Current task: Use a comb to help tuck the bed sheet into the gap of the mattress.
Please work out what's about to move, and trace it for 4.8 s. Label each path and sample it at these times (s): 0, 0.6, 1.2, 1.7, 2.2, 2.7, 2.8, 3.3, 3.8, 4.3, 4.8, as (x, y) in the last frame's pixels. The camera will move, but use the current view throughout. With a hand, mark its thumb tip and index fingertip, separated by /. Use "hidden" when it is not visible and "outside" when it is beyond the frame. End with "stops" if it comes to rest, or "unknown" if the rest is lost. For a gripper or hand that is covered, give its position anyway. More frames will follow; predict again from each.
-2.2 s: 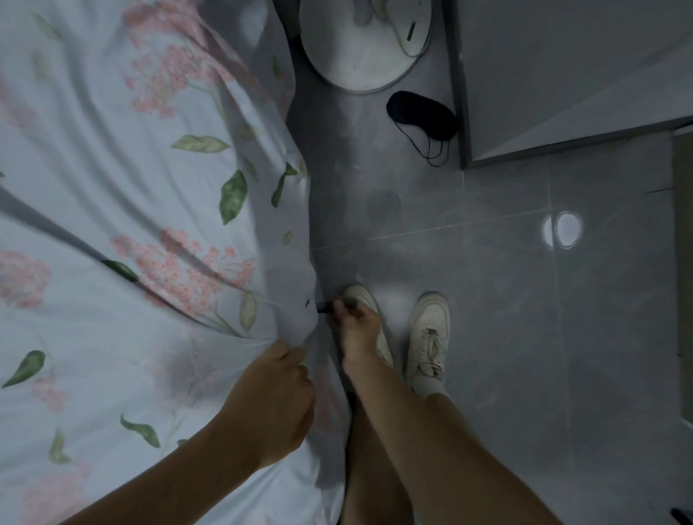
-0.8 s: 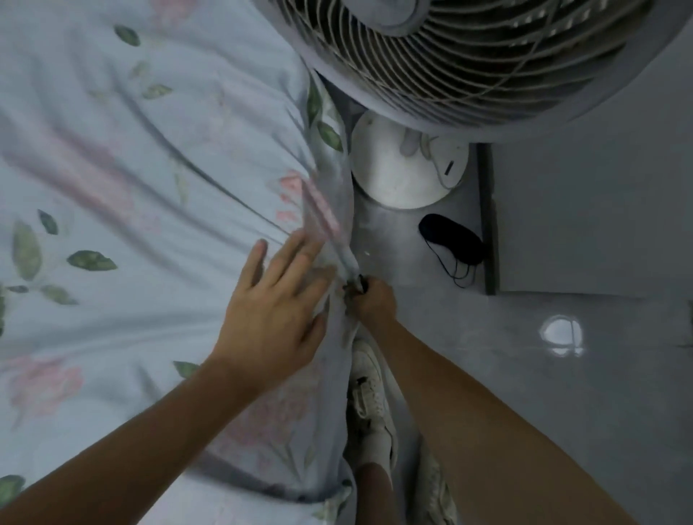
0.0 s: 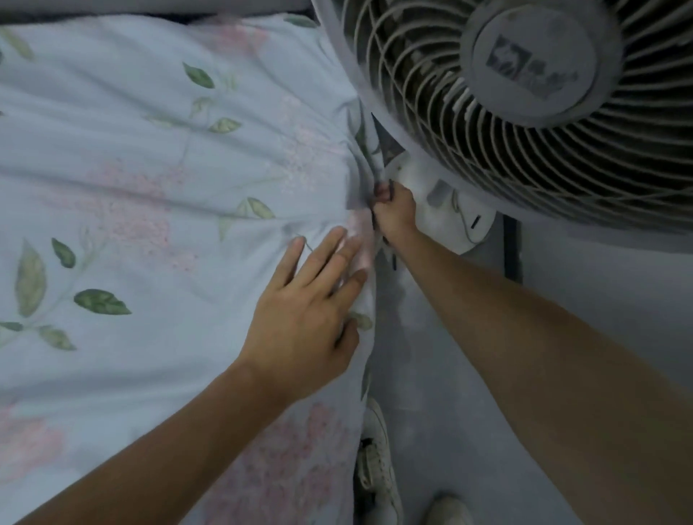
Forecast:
dark blue comb: (391, 222) (384, 209) (398, 282) (391, 251) (405, 209) (415, 244) (416, 313) (410, 452) (403, 457) (390, 453) outside
floral bed sheet: (184, 260) (178, 262) (190, 274) (190, 264) (191, 262) (184, 289) (186, 308) (175, 428) (166, 449) (151, 485) outside
left hand: (352, 318)/(359, 269) (348, 304)/(351, 288) (374, 345)/(331, 342) (354, 339)/(321, 345) (359, 342)/(325, 346) (356, 339)/(322, 343) (362, 345)/(327, 346) outside outside outside outside
right hand: (375, 202)/(372, 195) (356, 185)/(377, 173) (417, 282)/(418, 286) (409, 262)/(407, 261) (427, 221)/(426, 220) (441, 259)/(437, 259) (449, 323)/(445, 324) (440, 459)/(437, 459) (432, 464)/(429, 469) (410, 450)/(406, 455) outside

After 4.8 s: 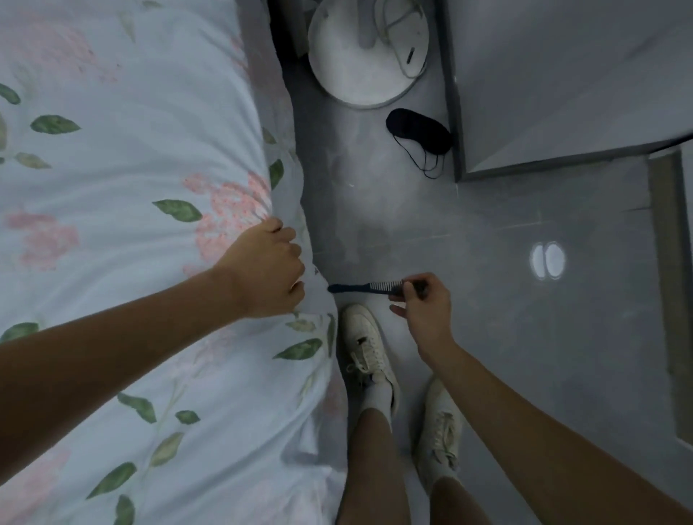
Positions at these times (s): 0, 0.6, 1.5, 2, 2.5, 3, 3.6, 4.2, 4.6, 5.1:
dark blue comb: (379, 288) (413, 358) (336, 361) (393, 384) outside outside outside outside outside outside
floral bed sheet: (157, 254) (216, 338) (182, 374) (141, 437) outside stops
left hand: (304, 275)/(276, 279) (320, 342)/(323, 331) (332, 459)/(289, 456) (330, 456)/(335, 415) outside outside outside outside outside outside
right hand: (409, 288)/(406, 288) (429, 357)/(430, 352) (343, 360)/(343, 360) (417, 383)/(416, 386) outside outside outside outside outside outside

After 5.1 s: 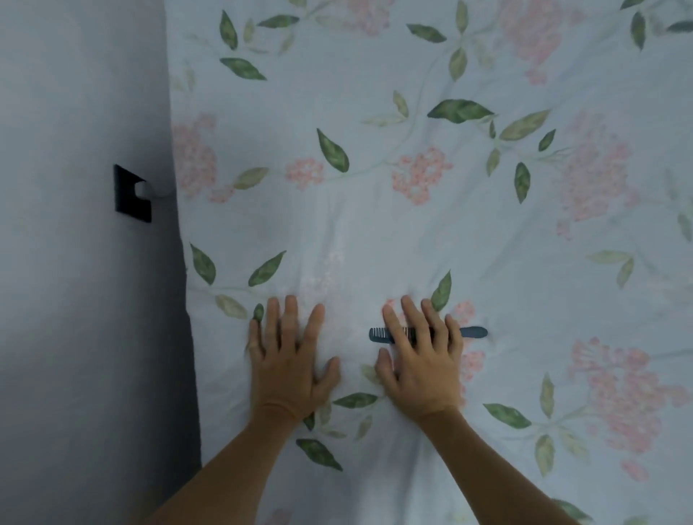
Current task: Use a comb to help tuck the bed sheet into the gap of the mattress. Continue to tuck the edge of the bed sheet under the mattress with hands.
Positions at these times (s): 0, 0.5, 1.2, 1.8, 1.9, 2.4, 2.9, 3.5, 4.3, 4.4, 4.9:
dark blue comb: (427, 333) (425, 331) (412, 85) (422, 60) (425, 61) (438, 28) outside outside outside outside outside
left hand: (330, 355)/(309, 305) (330, 353)/(310, 304) (326, 90)/(316, 38) outside outside outside outside outside outside outside outside
right hand: (386, 348)/(394, 304) (386, 346)/(393, 302) (389, 87)/(388, 59) (398, 73)/(399, 39) (396, 73)/(399, 36) (417, 31)/(417, 18) outside outside outside outside outside

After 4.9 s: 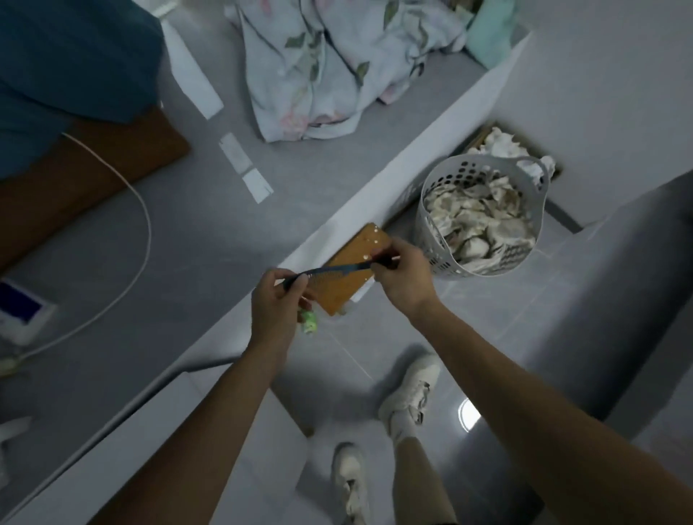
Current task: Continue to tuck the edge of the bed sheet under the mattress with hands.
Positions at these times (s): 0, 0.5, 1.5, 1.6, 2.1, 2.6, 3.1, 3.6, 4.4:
dark blue comb: (338, 270) (296, 193) hidden hidden hidden hidden hidden hidden hidden
left hand: (302, 278)/(299, 281) (269, 207)/(270, 207) outside outside outside outside outside outside outside
right hand: (377, 271)/(375, 262) (333, 190)/(333, 176) outside outside outside outside outside outside outside

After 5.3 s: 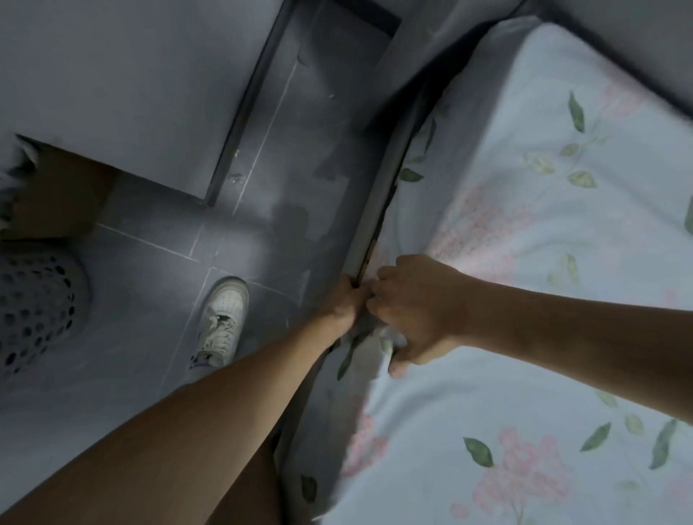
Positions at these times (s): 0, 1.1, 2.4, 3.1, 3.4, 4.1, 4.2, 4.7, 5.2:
floral bed sheet: (520, 271) (520, 271) outside outside outside outside outside outside outside
left hand: (376, 285)/(364, 297) (323, 389)/(322, 406) (278, 523)/outside (281, 516)/(299, 501) outside outside outside outside outside
right hand: (385, 371)/(390, 319) (339, 520)/(338, 472) outside outside outside outside outside outside outside

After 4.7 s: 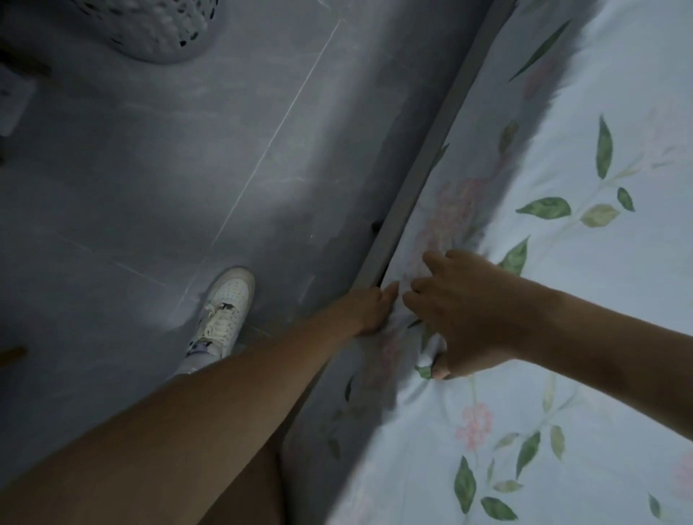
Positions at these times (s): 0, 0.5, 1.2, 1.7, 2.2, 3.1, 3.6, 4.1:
floral bed sheet: (552, 260) (506, 351) (462, 431) (450, 437) outside outside outside outside
left hand: (393, 292)/(383, 296) (327, 413)/(315, 431) (329, 420)/(335, 419) (301, 440)/(295, 450) outside outside outside outside
right hand: (421, 370)/(421, 318) (347, 452)/(329, 384) outside/(329, 507) outside/(321, 487) outside outside outside outside

